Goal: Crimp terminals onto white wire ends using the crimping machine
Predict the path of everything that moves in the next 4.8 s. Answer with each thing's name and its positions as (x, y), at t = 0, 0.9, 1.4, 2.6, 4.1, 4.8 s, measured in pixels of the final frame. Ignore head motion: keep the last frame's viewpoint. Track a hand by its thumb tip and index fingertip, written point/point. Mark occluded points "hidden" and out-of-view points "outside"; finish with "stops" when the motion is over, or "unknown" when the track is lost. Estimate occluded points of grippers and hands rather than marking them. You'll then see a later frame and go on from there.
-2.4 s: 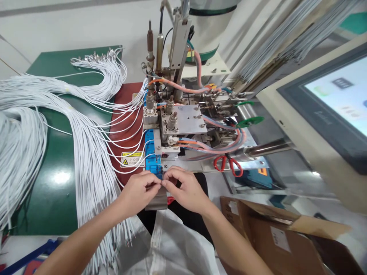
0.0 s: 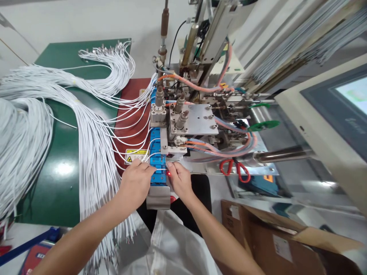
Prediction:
white cable: (160, 170) (154, 154) stops
white cable: hidden (170, 180) (171, 177) (167, 176) (160, 171) (159, 169)
left hand: (150, 173)/(155, 173) (156, 179)/(159, 180) (166, 181)/(172, 177) (164, 177)/(166, 179) (152, 172)/(157, 172) (151, 169)/(156, 171)
right hand: (170, 163)/(172, 175) (191, 178)/(179, 178) (178, 176)/(175, 176) (172, 175)/(170, 180) (171, 169)/(170, 173) (169, 164)/(169, 172)

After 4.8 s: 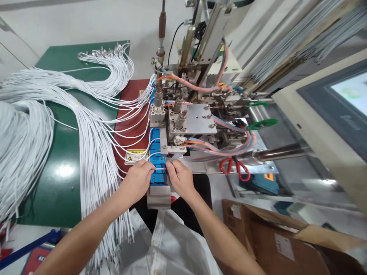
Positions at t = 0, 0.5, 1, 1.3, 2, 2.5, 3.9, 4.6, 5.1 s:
white cable: (159, 169) (160, 169) (154, 154) stops
white cable: hidden hidden (131, 212) (160, 192) (171, 177) (167, 177) (165, 175) (163, 174) (162, 172)
left hand: (152, 169)/(156, 171) (150, 171)/(154, 174) (131, 216)/(128, 216) (153, 190)/(152, 194) (165, 181)/(170, 176) (163, 177)/(166, 184) (163, 175)/(165, 180) (162, 176)/(163, 179) (161, 177)/(165, 166)
right hand: (169, 164)/(170, 172) (169, 162)/(172, 175) (190, 163)/(185, 175) (190, 171)/(179, 179) (182, 175)/(176, 173) (173, 175)/(171, 179) (170, 176)/(168, 178) (168, 174)/(165, 180) (168, 172)/(168, 178)

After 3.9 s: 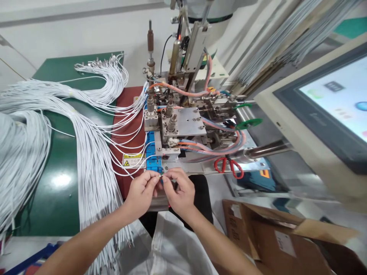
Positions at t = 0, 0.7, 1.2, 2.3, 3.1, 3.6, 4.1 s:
white cable: (161, 176) (160, 175) (159, 173) (155, 169) stops
left hand: (159, 177)/(161, 182) (158, 178)/(159, 181) (158, 179)/(161, 168) (148, 171)/(151, 174) (147, 170)/(152, 173) (145, 175)/(150, 175) (145, 175)/(151, 175)
right hand: (166, 177)/(164, 180) (163, 175)/(161, 182) (164, 174)/(164, 179) (167, 171)/(166, 174) (166, 168)/(166, 174) (175, 166)/(177, 178) (166, 165)/(168, 176)

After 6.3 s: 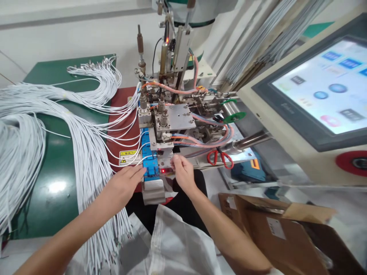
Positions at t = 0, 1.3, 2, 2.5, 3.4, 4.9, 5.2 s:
white cable: hidden (159, 170) (157, 169) (156, 168) (155, 170) (149, 163) (149, 163)
left hand: (136, 182)/(145, 175) (156, 176)/(159, 175) (155, 176)/(155, 178) (154, 176)/(154, 177) (153, 175)/(153, 176) (142, 166)/(147, 168) (142, 167)/(147, 169)
right hand: (175, 156)/(172, 165) (165, 173)/(162, 173) (161, 172)/(159, 173) (159, 172)/(158, 175) (160, 171)/(157, 178) (161, 165)/(161, 169) (163, 160)/(162, 167)

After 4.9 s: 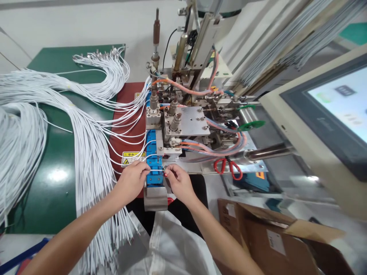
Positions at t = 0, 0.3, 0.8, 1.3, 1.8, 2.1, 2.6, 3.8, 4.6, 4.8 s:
white cable: (155, 170) (155, 170) (155, 171) (151, 156) stops
white cable: hidden hidden hidden hidden (131, 211) (154, 203) (167, 178) (161, 177) stops
left hand: (146, 170)/(151, 172) (146, 170)/(151, 172) (146, 170)/(151, 172) (142, 180)/(150, 172) (130, 212)/(127, 214) (144, 197)/(142, 202) (163, 181)/(167, 178) (157, 179)/(160, 180) stops
right hand: (166, 170)/(166, 174) (169, 166)/(167, 172) (166, 166)/(167, 176) (179, 162)/(175, 170) (182, 167)/(178, 178) (184, 172)/(178, 183) (171, 178)/(168, 180) (165, 177)/(165, 180) stops

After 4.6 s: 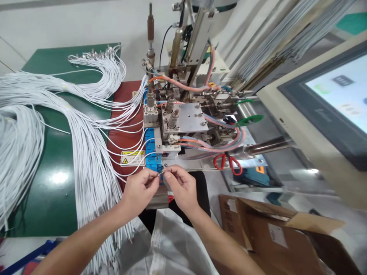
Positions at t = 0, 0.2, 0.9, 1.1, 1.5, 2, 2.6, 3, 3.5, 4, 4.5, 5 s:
white cable: (160, 173) (160, 173) (156, 169) (156, 169) (156, 169) (156, 169) (149, 154) stops
white cable: hidden hidden hidden hidden hidden hidden hidden (132, 211) (167, 178) (165, 176) (162, 172) (161, 178)
left hand: (157, 178)/(158, 180) (157, 178)/(158, 179) (147, 170)/(153, 170) (146, 170)/(151, 171) (146, 169)/(152, 172) (144, 172)/(149, 172) (135, 212)/(131, 215) (133, 205)/(130, 213) (162, 180)/(166, 174) (162, 178)/(165, 181) (160, 175)/(163, 178) (159, 181)/(163, 185)
right hand: (165, 173)/(163, 176) (164, 173)/(163, 176) (168, 169)/(166, 172) (168, 169)/(166, 172) (166, 162)/(167, 172) (165, 162)/(169, 173) (188, 162)/(182, 173) (189, 166)/(184, 179) (177, 177)/(172, 179) (170, 176)/(168, 178) (167, 173)/(164, 177) (167, 177)/(166, 182)

